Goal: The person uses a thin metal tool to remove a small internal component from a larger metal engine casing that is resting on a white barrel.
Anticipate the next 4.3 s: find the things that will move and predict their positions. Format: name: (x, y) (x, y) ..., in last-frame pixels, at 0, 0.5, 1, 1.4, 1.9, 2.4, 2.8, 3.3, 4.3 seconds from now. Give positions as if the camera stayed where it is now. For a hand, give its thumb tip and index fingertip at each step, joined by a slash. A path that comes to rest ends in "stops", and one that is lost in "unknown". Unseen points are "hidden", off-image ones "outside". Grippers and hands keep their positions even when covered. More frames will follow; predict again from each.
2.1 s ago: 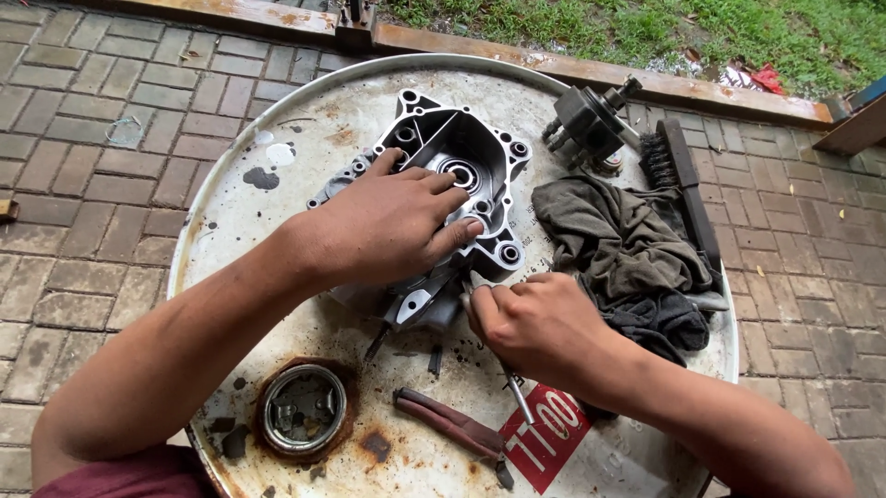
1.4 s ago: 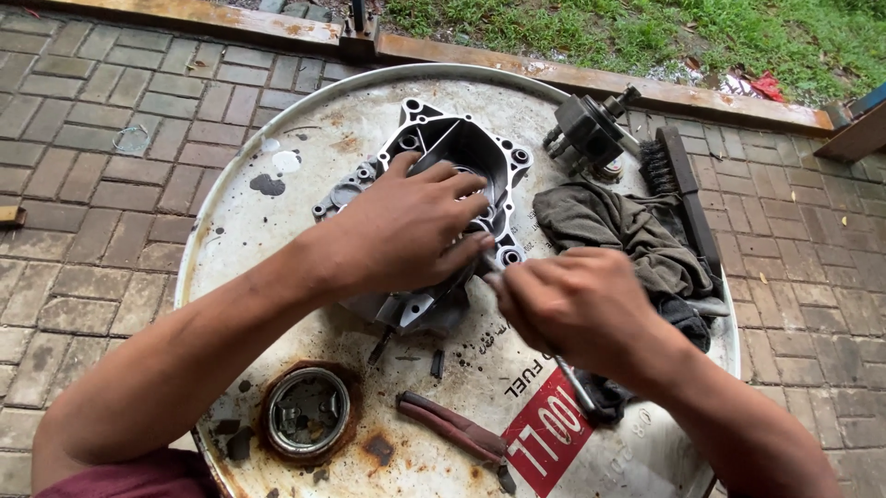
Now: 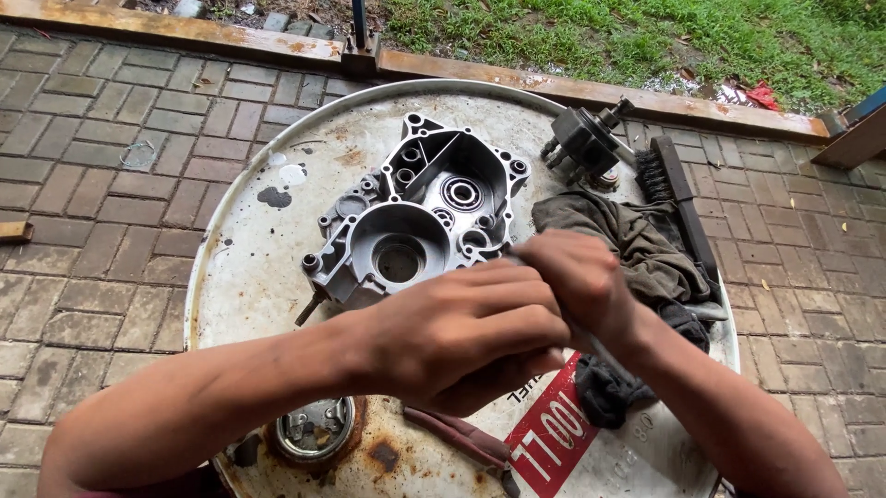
thin metal tool with frayed bristle end: (584, 338) (582, 327) (546, 340) (520, 372) (532, 361) (522, 370) (527, 353) (522, 366) (518, 358)
left hand: (548, 355)/(554, 348) (551, 361)/(554, 352) (487, 246)/(476, 193) (485, 249)/(472, 208) (482, 250)/(467, 214) (482, 251)/(467, 216) (481, 250)/(469, 209) (482, 250)/(467, 213) (481, 250)/(465, 218)
right hand: (519, 276)/(523, 279) (531, 301)/(545, 297) (486, 298)/(515, 311) (467, 316)/(498, 326) (472, 308)/(492, 312) (466, 321)/(485, 315) (474, 317)/(491, 323) (467, 328)/(488, 350) (465, 320)/(485, 343)

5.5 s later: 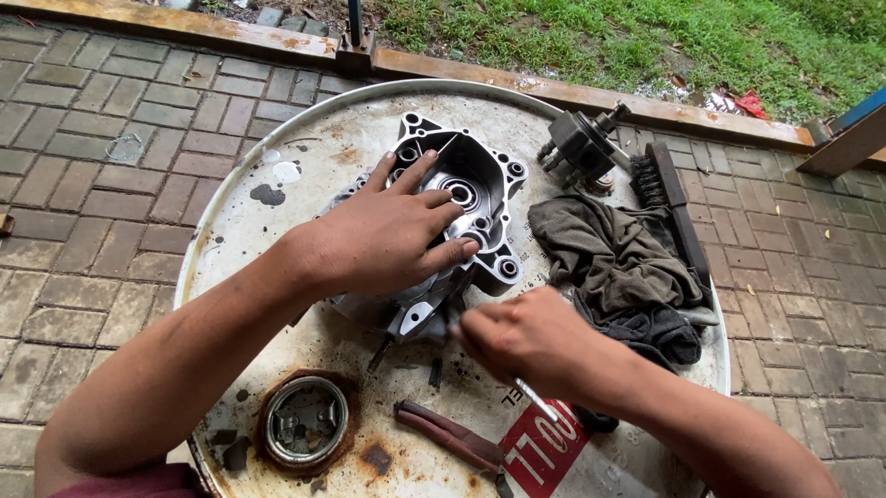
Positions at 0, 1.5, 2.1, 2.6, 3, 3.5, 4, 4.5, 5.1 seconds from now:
thin metal tool with frayed bristle end: (509, 372) (522, 355) (577, 335) (541, 218) (489, 228) (471, 168) (519, 194) (509, 199) (505, 186)
left hand: (478, 249)/(463, 212) (479, 250)/(463, 212) (496, 289)/(514, 268) (475, 197)/(474, 190) (501, 228)/(492, 218) (498, 180)/(440, 39) (509, 232)/(492, 225) (490, 232)/(482, 218) (493, 225)/(466, 219)
right hand: (456, 328)/(481, 338) (462, 324)/(485, 339) (510, 292)/(535, 308) (572, 255)/(566, 233) (505, 249)/(497, 226) (496, 242)/(491, 226) (490, 251)/(493, 240) (488, 250)/(487, 238) (493, 250)/(484, 239)

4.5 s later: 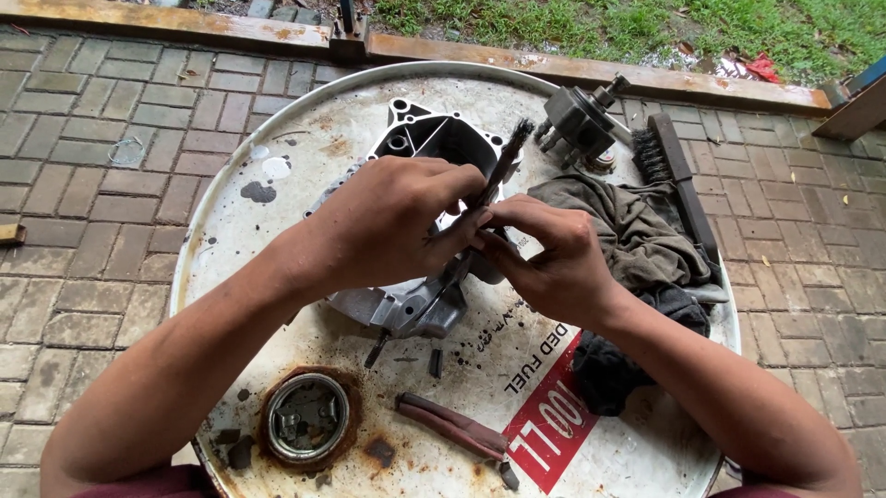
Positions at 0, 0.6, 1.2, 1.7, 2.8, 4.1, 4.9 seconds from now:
thin metal tool with frayed bristle end: (494, 183) (489, 170) (503, 182) (489, 184) (488, 195) (494, 188) (474, 169)
left hand: (476, 218)/(466, 204) (478, 211)/(451, 207) (489, 217)/(485, 207) (477, 222)/(476, 211) (472, 229)/(459, 233) (477, 231)/(469, 221) (475, 225)/(450, 223)
right hand: (476, 237)/(474, 225) (481, 237)/(471, 226) (490, 241)/(471, 228) (489, 245)/(469, 229) (487, 246)/(474, 236) (487, 251)/(479, 245) (487, 253)/(468, 237)

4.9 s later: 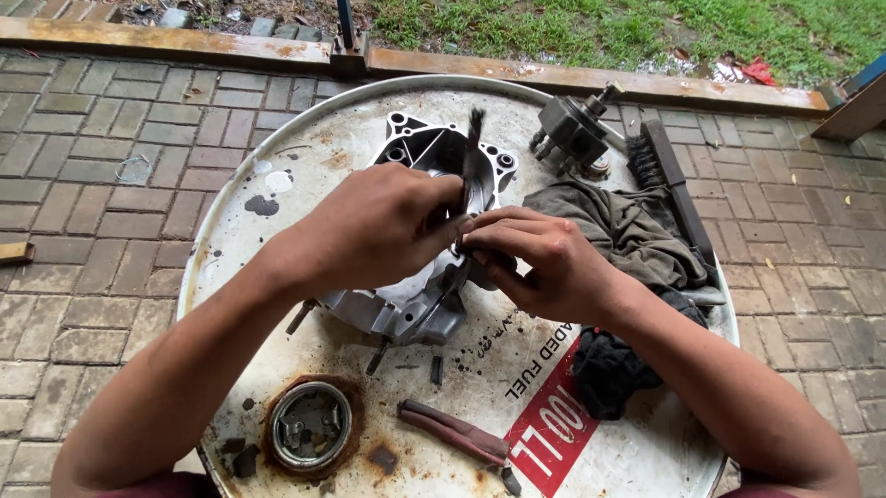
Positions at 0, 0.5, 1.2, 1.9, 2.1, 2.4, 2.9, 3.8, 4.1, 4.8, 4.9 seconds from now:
thin metal tool with frayed bristle end: (468, 177) (491, 212) (472, 181) (478, 225) (489, 215) (489, 196) (475, 203) (476, 217) (482, 207) (456, 176) (461, 178)
left hand: (470, 231)/(447, 229) (466, 246)/(462, 241) (463, 240)/(457, 231) (467, 249)/(456, 239) (476, 252)/(462, 245) (495, 226)/(485, 195) (474, 189)/(498, 196) (480, 201)/(515, 212) (484, 208)/(498, 214) (466, 171)/(469, 155) (471, 172)/(472, 160)
right hand: (483, 258)/(464, 243) (484, 254)/(473, 257) (485, 253)/(470, 253) (488, 252)/(471, 249) (485, 254)/(471, 253) (486, 254)/(479, 259) (481, 252)/(463, 245) (479, 255)/(463, 249) (479, 253)/(461, 248) (483, 261)/(459, 240) (481, 261)/(458, 240)

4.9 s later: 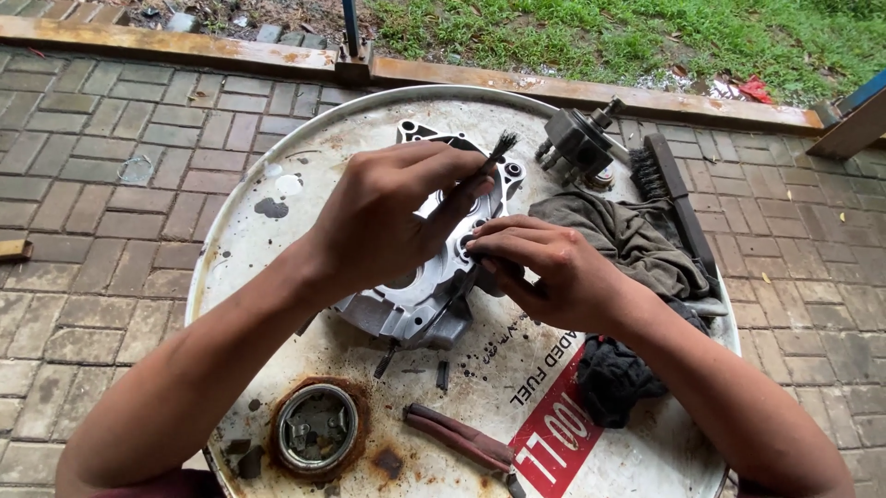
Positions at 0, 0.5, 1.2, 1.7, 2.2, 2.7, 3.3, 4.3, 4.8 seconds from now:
thin metal tool with frayed bristle end: (475, 187) (467, 179) (449, 166) (419, 110) (392, 124) (394, 126) (371, 127) (369, 100) (364, 114)
left hand: (485, 181)/(486, 170) (480, 182)/(479, 170) (464, 176)/(451, 182) (440, 128)/(431, 131) (404, 122)/(393, 128) (404, 121)/(387, 132) (389, 134)/(375, 134) (383, 96)/(369, 99) (381, 102)/(371, 103)

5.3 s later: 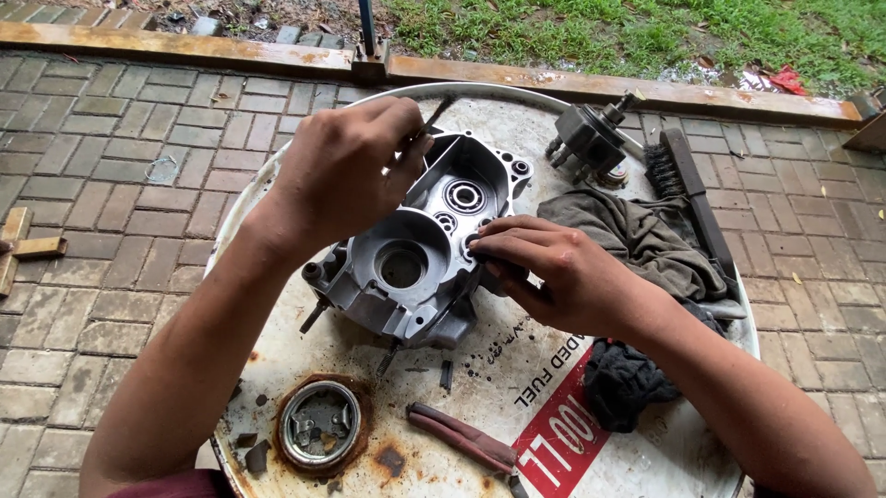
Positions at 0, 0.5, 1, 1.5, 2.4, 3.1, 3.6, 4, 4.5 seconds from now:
thin metal tool with frayed bristle end: (413, 142) (386, 124) (386, 138) (386, 140) (384, 142) (383, 138) (383, 148) (386, 159) (386, 140)
left hand: (417, 128)/(404, 137) (400, 138)/(384, 140) (409, 147)/(381, 157) (411, 119)/(370, 156) (406, 115)/(370, 159) (405, 105)/(366, 137) (404, 120)/(375, 145) (403, 153)/(376, 167) (399, 118)/(381, 146)

